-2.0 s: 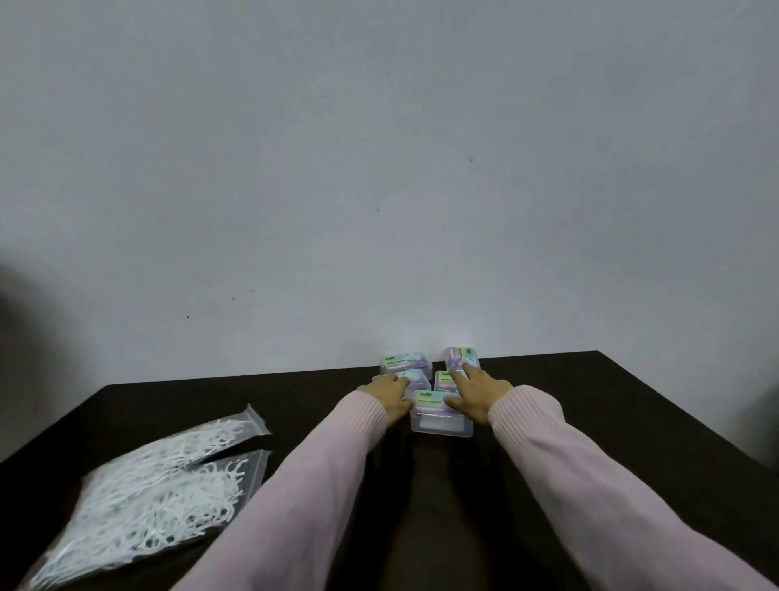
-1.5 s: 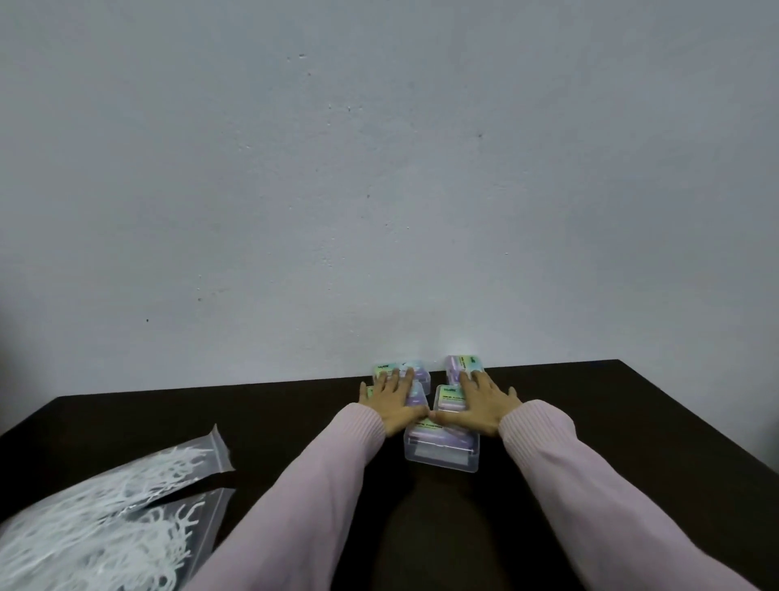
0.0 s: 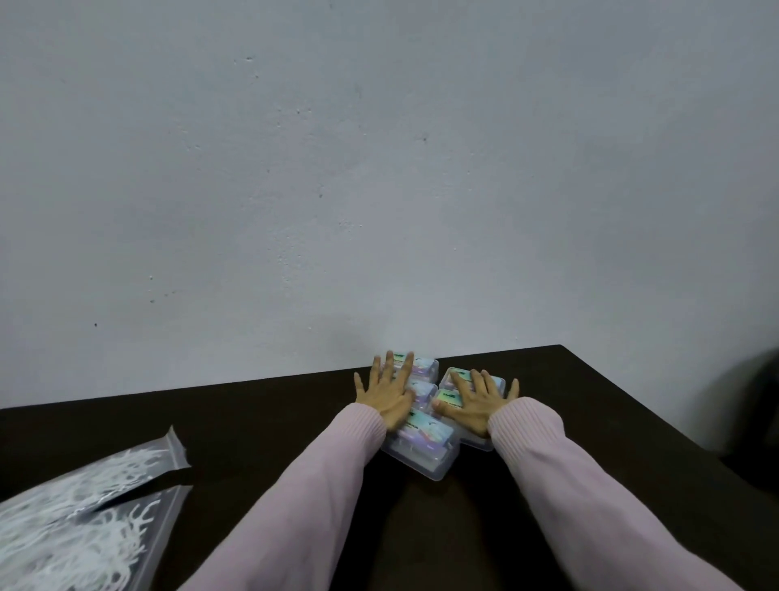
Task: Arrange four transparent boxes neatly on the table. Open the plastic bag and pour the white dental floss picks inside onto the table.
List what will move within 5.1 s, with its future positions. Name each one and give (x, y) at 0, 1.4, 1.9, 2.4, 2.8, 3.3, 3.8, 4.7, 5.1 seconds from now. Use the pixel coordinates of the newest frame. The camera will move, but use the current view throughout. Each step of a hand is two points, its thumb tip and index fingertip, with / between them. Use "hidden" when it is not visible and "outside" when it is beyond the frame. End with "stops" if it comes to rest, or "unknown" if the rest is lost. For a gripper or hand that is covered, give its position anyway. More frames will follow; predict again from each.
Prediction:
clear plastic box with pastel label: (422, 441) (586, 476) (586, 471) (583, 464) stops
clear plastic box with pastel label: (461, 416) (633, 463) stops
clear plastic box with pastel label: (476, 385) (693, 455) (685, 448) (676, 440) stops
clear plastic box with pastel label: (413, 392) (563, 396) (571, 400) (578, 403) stops
clear plastic box with pastel label: (413, 366) (620, 395) (610, 392) (618, 397) stops
clear zip bag of floss picks: (85, 490) (85, 490) (85, 490) (85, 490) (85, 490) (59, 493) outside (202, 398) (313, 400)
left hand: (416, 385)/(412, 352) (611, 413)/(623, 403) (583, 392)/(593, 383) (401, 403)/(416, 368) (193, 452)/(204, 421) (88, 506)/(112, 468) outside (178, 388)/(194, 360) (300, 428)/(327, 404)
right hand: (433, 402)/(453, 370) (614, 447)/(634, 409) unknown

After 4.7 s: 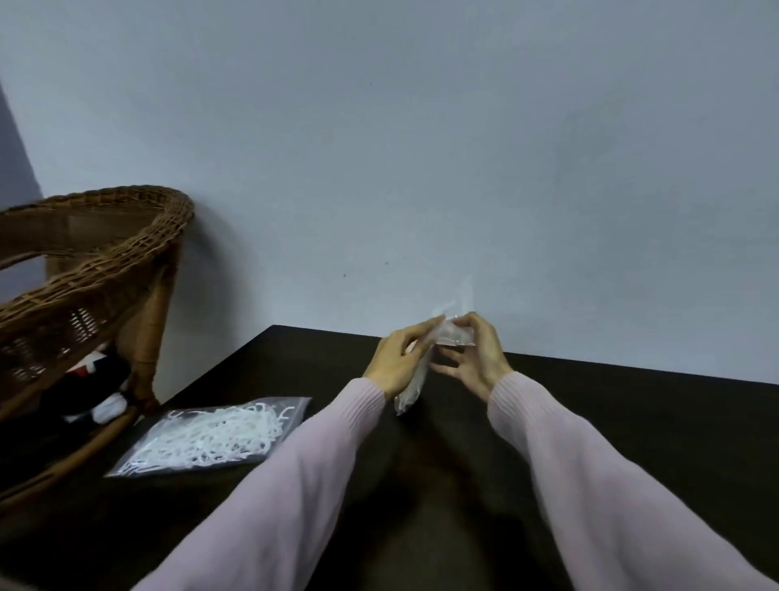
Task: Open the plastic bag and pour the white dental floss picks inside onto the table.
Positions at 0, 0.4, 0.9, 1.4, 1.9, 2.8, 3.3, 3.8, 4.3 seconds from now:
clear zip bag of floss picks: (428, 350) (520, 376) (522, 408) (520, 404) (518, 404) (517, 404) (518, 409) (533, 411) (574, 425)
left hand: (436, 335)/(443, 315) (526, 396)/(555, 382) (567, 435)/(571, 423) (605, 434)/(585, 430) (584, 440)/(576, 438) (574, 430)/(560, 450) (546, 405)/(535, 428) (557, 391)/(550, 409) (603, 476)/(569, 370)
right hand: (450, 322)/(440, 320) (560, 367)/(540, 367) (581, 427)/(565, 421) (581, 427)/(588, 408) (576, 426)/(573, 433) (577, 434)/(578, 467) (599, 435)/(604, 467) (614, 421)/(603, 430) (644, 417)/(618, 407)

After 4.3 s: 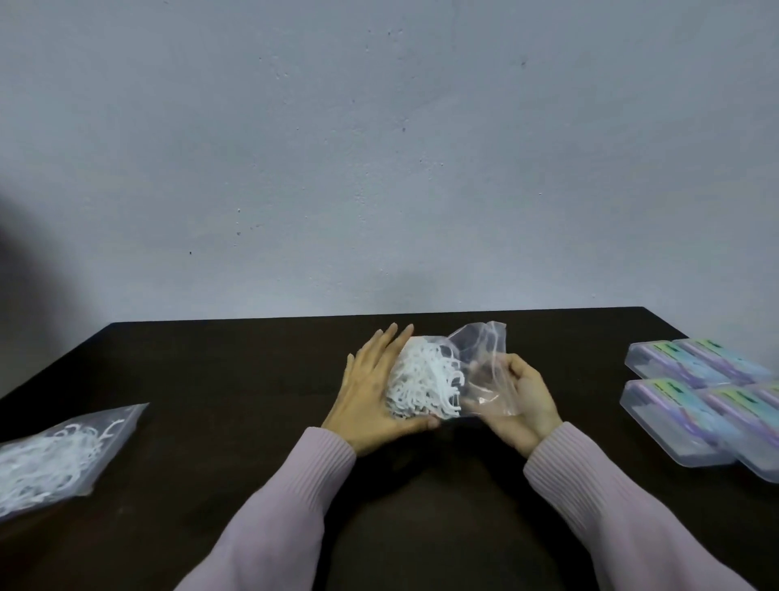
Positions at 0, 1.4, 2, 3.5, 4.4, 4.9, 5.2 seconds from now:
clear zip bag of floss picks: (436, 374) (406, 380) (397, 372) (368, 345) (406, 374) (405, 365) (396, 362)
bunch of white dental floss picks: hidden (414, 393) (432, 394) (447, 400) (443, 407) stops
left hand: (444, 422)/(414, 324) (411, 405)/(374, 342) (391, 388)/(368, 338) (362, 366)/(329, 328) (408, 396)/(379, 333) (399, 387)/(374, 330) (392, 384)/(367, 327)
right hand: (484, 356)/(462, 351) (426, 404)/(423, 395) (442, 380)/(448, 389) (470, 375)/(459, 365) (425, 398)/(429, 388) (432, 383)/(432, 383) (440, 373)/(437, 375)

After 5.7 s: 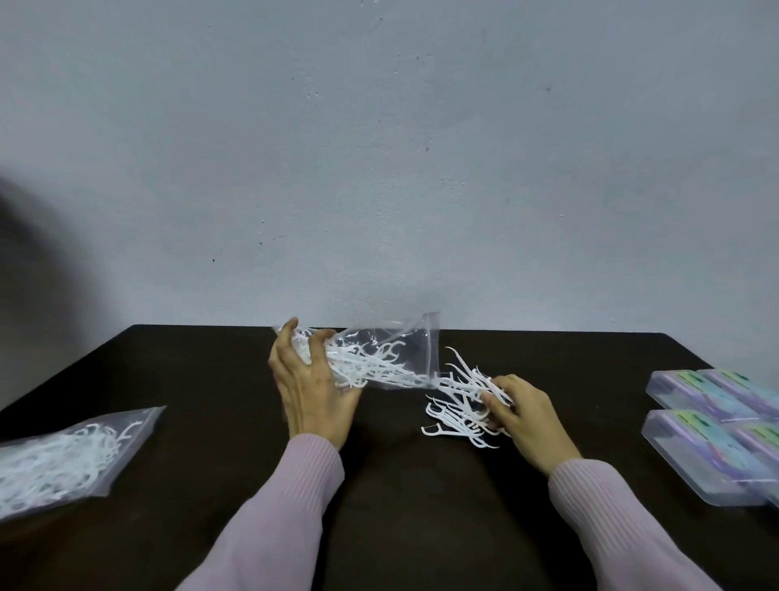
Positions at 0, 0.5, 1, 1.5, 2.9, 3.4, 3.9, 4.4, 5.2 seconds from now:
clear zip bag of floss picks: (364, 356) (359, 352) (407, 372) (425, 392) (357, 351) (365, 349) (420, 385) (422, 388) (381, 359)
bunch of white dental floss picks: (464, 406) (455, 420) (454, 431) hidden (457, 415) (454, 425) (454, 425) (456, 422) (458, 419)
left hand: (358, 381)/(330, 336) (361, 376)/(323, 336) (415, 396)/(374, 338) (425, 406)/(403, 344) (329, 383)/(321, 330) (337, 383)/(327, 327) (403, 403)/(392, 338) (368, 394)/(401, 332) (338, 388)/(348, 321)
right hand: (480, 388)/(477, 390) (469, 404)/(461, 389) (463, 375)/(443, 374) (437, 422)/(437, 396) (471, 413)/(466, 393) (470, 386)/(457, 379) (446, 418)/(444, 405) (447, 420)/(438, 406) (466, 397)/(464, 395)

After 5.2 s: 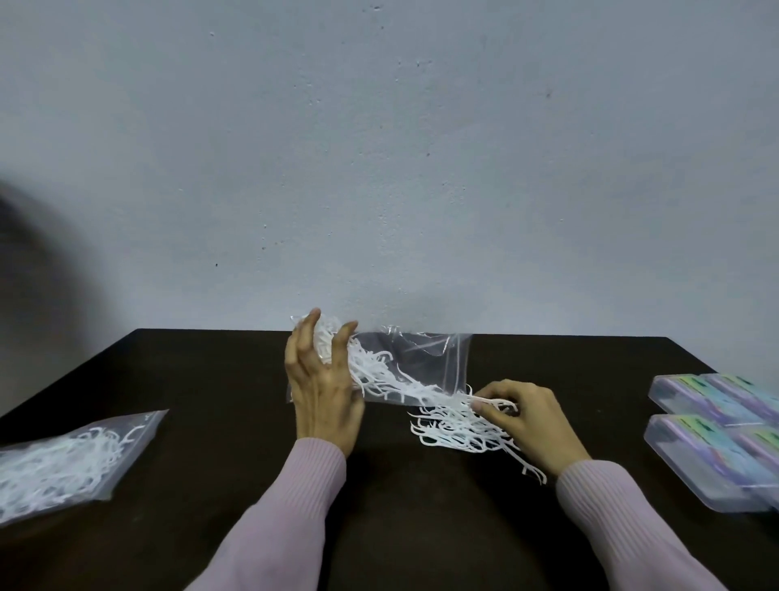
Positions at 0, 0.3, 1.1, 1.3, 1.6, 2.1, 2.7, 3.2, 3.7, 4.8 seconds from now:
clear zip bag of floss picks: (382, 363) (375, 361) (401, 377) (394, 374) (384, 362) (413, 377) (436, 388) (423, 385) (377, 359) (383, 354)
bunch of white dental floss picks: (459, 423) (459, 423) (456, 427) (452, 425) (456, 424) (455, 434) (455, 434) (455, 434) (469, 434) (481, 446)
left hand: (339, 392)/(350, 325) (349, 393)/(348, 325) (393, 394)/(380, 331) (381, 389)/(368, 328) (378, 383)/(352, 325) (363, 405)/(377, 328) (417, 417)/(415, 342) (385, 403)/(394, 332) (347, 392)/(343, 325) (360, 385)/(345, 324)
right hand: (467, 401)/(465, 399) (472, 404)/(463, 391) (436, 434)/(430, 405) (447, 426)/(446, 414) (454, 403)/(456, 389) (442, 403)/(440, 352) (431, 415)/(431, 391) (448, 399)/(447, 395) (465, 405)/(460, 400) (491, 457)/(502, 391)

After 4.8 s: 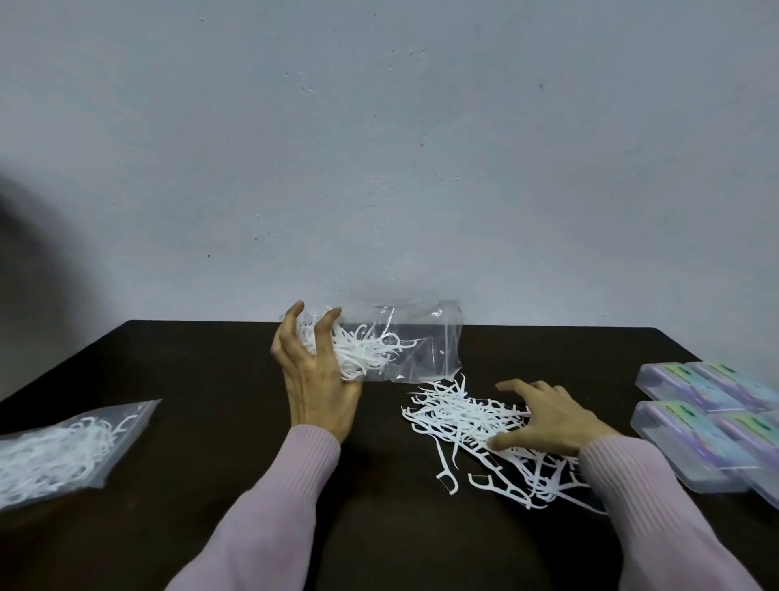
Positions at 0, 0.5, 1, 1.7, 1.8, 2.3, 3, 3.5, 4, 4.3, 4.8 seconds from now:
clear zip bag of floss picks: (376, 344) (407, 355) (386, 347) (390, 349) (390, 349) (393, 344) (407, 365) (410, 369) (418, 378) stops
bunch of white dental floss picks: (472, 433) (476, 439) (461, 435) (455, 439) stops
left hand: (354, 374)/(338, 314) (378, 383)/(367, 326) (367, 374)/(350, 324) (372, 375)/(354, 327) (373, 375)/(354, 326) (386, 376)/(354, 325) (399, 385)/(373, 323) (389, 382)/(373, 321) (394, 389)/(383, 312) (408, 393)/(395, 321) (397, 391)/(386, 316)
right hand: (482, 444)/(493, 380) (518, 429)/(560, 410) (507, 427)/(498, 431) (564, 471)/(556, 442) (559, 464)/(549, 439) (467, 386)/(464, 378) (408, 389)/(405, 348) (414, 389)/(420, 338) (408, 399)/(405, 368) (423, 379)/(416, 352) (404, 400)/(403, 360)

